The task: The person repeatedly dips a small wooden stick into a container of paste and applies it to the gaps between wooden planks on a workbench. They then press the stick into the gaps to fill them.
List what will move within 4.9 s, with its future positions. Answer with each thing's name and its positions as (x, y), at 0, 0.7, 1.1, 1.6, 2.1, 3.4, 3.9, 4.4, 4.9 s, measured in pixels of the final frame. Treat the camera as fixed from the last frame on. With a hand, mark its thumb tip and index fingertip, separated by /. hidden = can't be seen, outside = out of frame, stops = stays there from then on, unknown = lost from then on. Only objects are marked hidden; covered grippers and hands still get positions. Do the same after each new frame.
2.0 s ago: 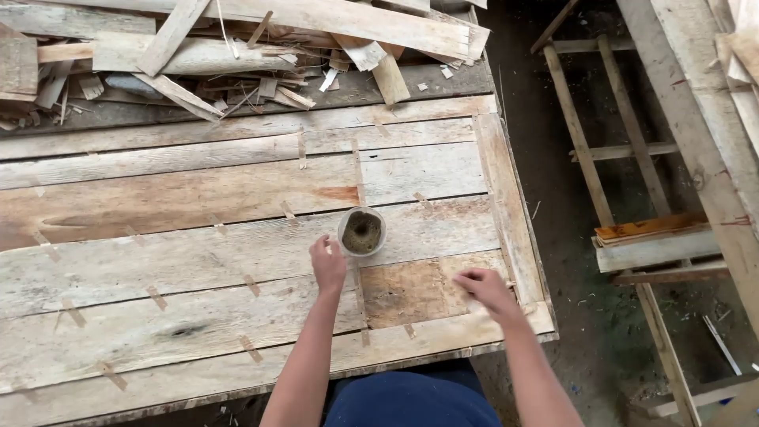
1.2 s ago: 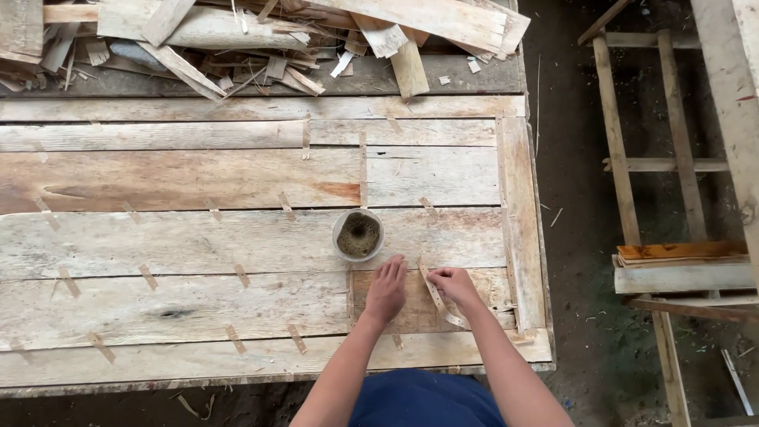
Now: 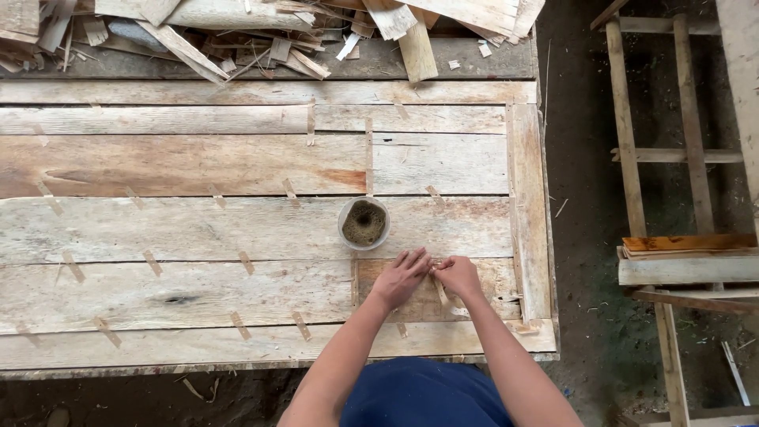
small plastic cup with brown contents: (364, 223) (364, 223) (364, 223) (364, 223) (364, 223) (361, 224) (411, 270) (413, 284) (413, 284)
thin tan tape strip: (442, 293) (435, 272) (435, 277) (447, 296) (445, 295) (529, 301) (539, 302) (414, 285) (411, 278)
left hand: (414, 281)/(430, 267) (416, 283)/(432, 266) (414, 285)/(432, 266) (425, 273)/(433, 262) (446, 285)/(447, 275) (351, 240)/(333, 232) (389, 275)/(390, 267) (402, 319)/(407, 297) (414, 319)/(422, 275)
right hand: (433, 272)/(435, 270) (432, 273)/(431, 272) (431, 276)/(430, 271) (449, 272)/(442, 277) (456, 258)/(445, 274) (527, 271)/(531, 263) (539, 303)/(539, 294) (428, 296)/(431, 287) (425, 282)/(427, 282)

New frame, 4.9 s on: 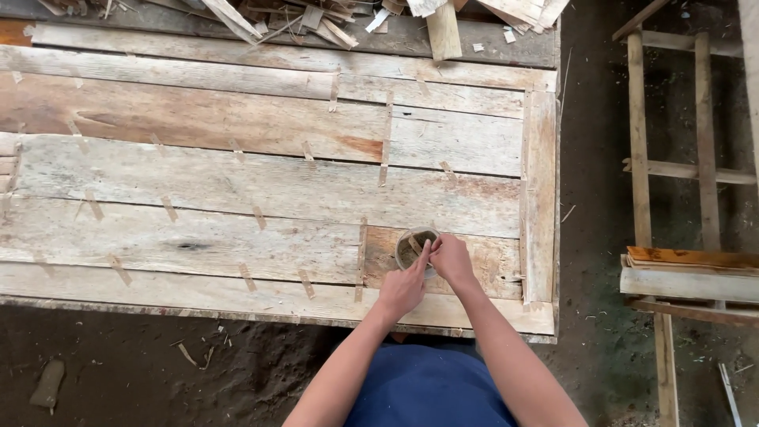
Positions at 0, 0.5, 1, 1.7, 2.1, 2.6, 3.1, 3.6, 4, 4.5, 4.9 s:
small plastic cup with brown contents: (416, 250) (416, 250) (390, 215) stops
thin tan tape strip: (417, 247) (443, 271) (526, 369) (473, 307) (472, 312) (469, 313) (470, 322) (468, 313) (467, 311) (473, 333) (485, 329)
left hand: (417, 284)/(429, 243) (417, 282)/(422, 240) (378, 247)/(405, 222) (426, 317)/(435, 308) (431, 318)/(440, 306) (438, 315)/(457, 301) (445, 313)/(465, 299) (444, 317)/(465, 304) (446, 319)/(465, 306) (444, 318)/(463, 309) (477, 289)/(481, 285)
right hand: (430, 253)/(432, 254) (450, 276)/(453, 271) (538, 336)/(534, 330) (477, 316)/(477, 316) (475, 315)/(475, 314) (472, 315)/(472, 312) (473, 318)/(475, 318) (469, 316)/(469, 313) (466, 313)/(467, 312) (466, 326)/(469, 324) (479, 304)/(487, 300)

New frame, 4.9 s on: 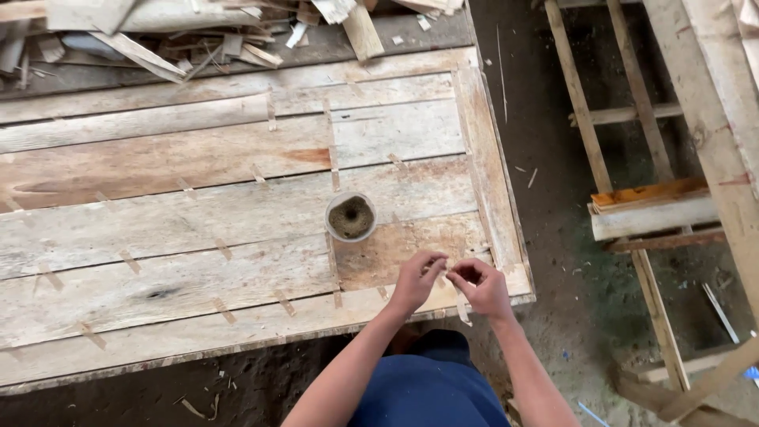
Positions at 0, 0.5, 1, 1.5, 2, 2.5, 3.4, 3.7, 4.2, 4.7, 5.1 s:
small plastic cup with brown contents: (351, 217) (351, 217) (351, 217) (376, 187) (282, 234) (268, 240) (268, 240) (268, 240) (268, 240) (254, 231) (218, 210)
thin tan tape strip: (459, 297) (443, 271) (394, 263) (291, 271) (213, 303) (206, 283) (239, 238) (246, 239) (263, 249) (302, 236) (276, 238)
left hand: (444, 261)/(447, 256) (426, 245)/(418, 227) (380, 251)/(372, 244) (265, 269)/(252, 263) (213, 292)/(197, 283) (195, 272)/(185, 261) (232, 278)/(242, 235) (240, 284)/(253, 243) (248, 277)/(255, 232) (240, 266)/(259, 237) (245, 256)/(252, 237)
right hand: (447, 274)/(453, 268) (424, 247)/(427, 242) (383, 215)/(390, 210) (395, 200)/(401, 190) (298, 239)/(301, 231) (197, 298)/(206, 282) (262, 251)/(260, 257) (272, 248)/(270, 255) (264, 251)/(267, 257) (309, 249)/(314, 251) (278, 249)/(283, 251)

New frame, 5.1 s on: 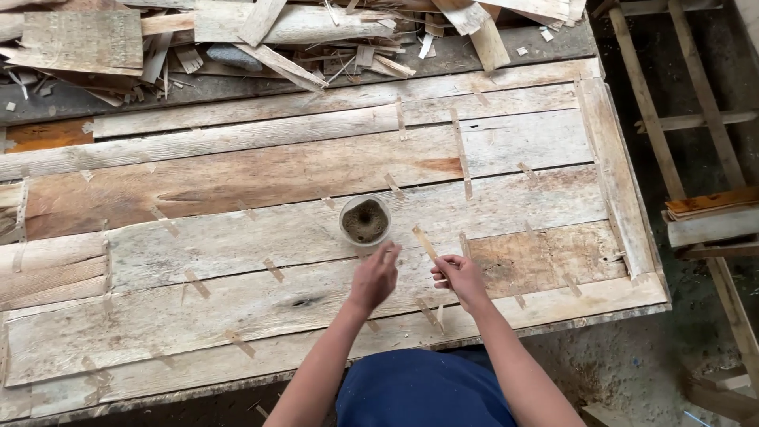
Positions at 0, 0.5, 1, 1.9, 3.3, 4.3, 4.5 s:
thin tan tape strip: (429, 249) (432, 267) (450, 305) (434, 265) (591, 242) (546, 244) (542, 251)
left hand: (393, 266)/(401, 248) (409, 273)/(423, 251) (409, 272)/(423, 253) (407, 279)/(429, 267) (587, 255)/(582, 237) (524, 238)/(514, 228) (541, 260)/(538, 243)
right hand: (435, 259)/(435, 262) (433, 267)/(433, 271) (425, 260)/(434, 260) (433, 265)/(436, 261) (589, 260)/(594, 235) (565, 252)/(560, 257) (555, 255)/(550, 261)

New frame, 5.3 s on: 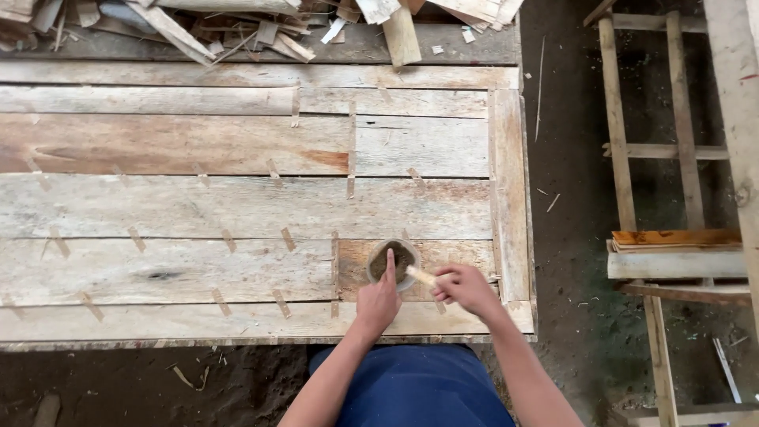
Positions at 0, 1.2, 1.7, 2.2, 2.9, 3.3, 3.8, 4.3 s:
thin tan tape strip: (423, 278) (482, 277) (477, 255) (519, 286) (504, 266) (509, 271) (412, 269) (379, 261)
left hand: (393, 297)/(390, 254) (455, 261)/(479, 246) (457, 264)/(476, 250) (455, 261)/(489, 254) (502, 265)/(506, 246) (504, 263)/(506, 249) (395, 256)/(384, 241) (361, 303)/(360, 286)
right hand: (438, 282)/(434, 276) (476, 257)/(477, 261) (477, 258)/(474, 255) (527, 268)/(528, 268) (522, 247)/(502, 259) (509, 273)/(509, 270) (428, 282)/(426, 278) (397, 272)/(392, 270)

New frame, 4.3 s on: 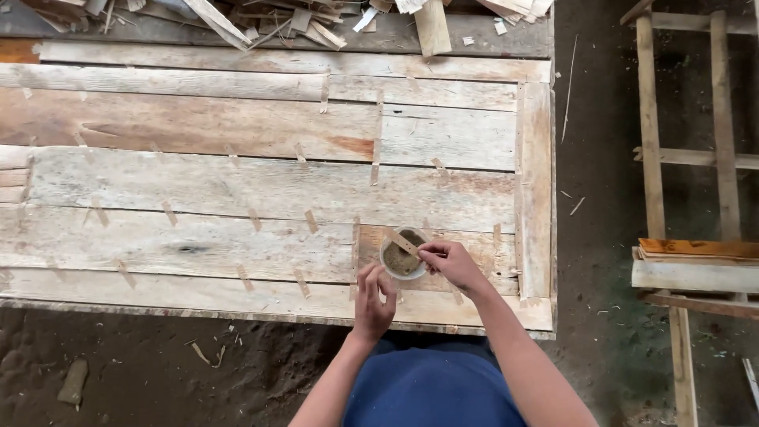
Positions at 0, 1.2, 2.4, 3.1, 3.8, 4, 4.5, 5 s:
thin tan tape strip: (403, 243) (419, 271) (520, 297) (524, 304) (528, 299) (524, 298) (516, 299) (518, 301)
left hand: (383, 283)/(383, 264) (394, 285)/(405, 242) (490, 287)/(515, 273) (498, 289)/(523, 277) (500, 295)/(525, 280) (495, 295)/(523, 285) (494, 299)/(521, 294) (501, 311)/(520, 302)
right hand: (420, 254)/(416, 252) (424, 283)/(426, 279) (523, 307)/(522, 305) (524, 309)/(525, 307) (524, 300)/(528, 307) (523, 300)/(528, 305) (515, 306)/(522, 306) (516, 307)/(517, 306)

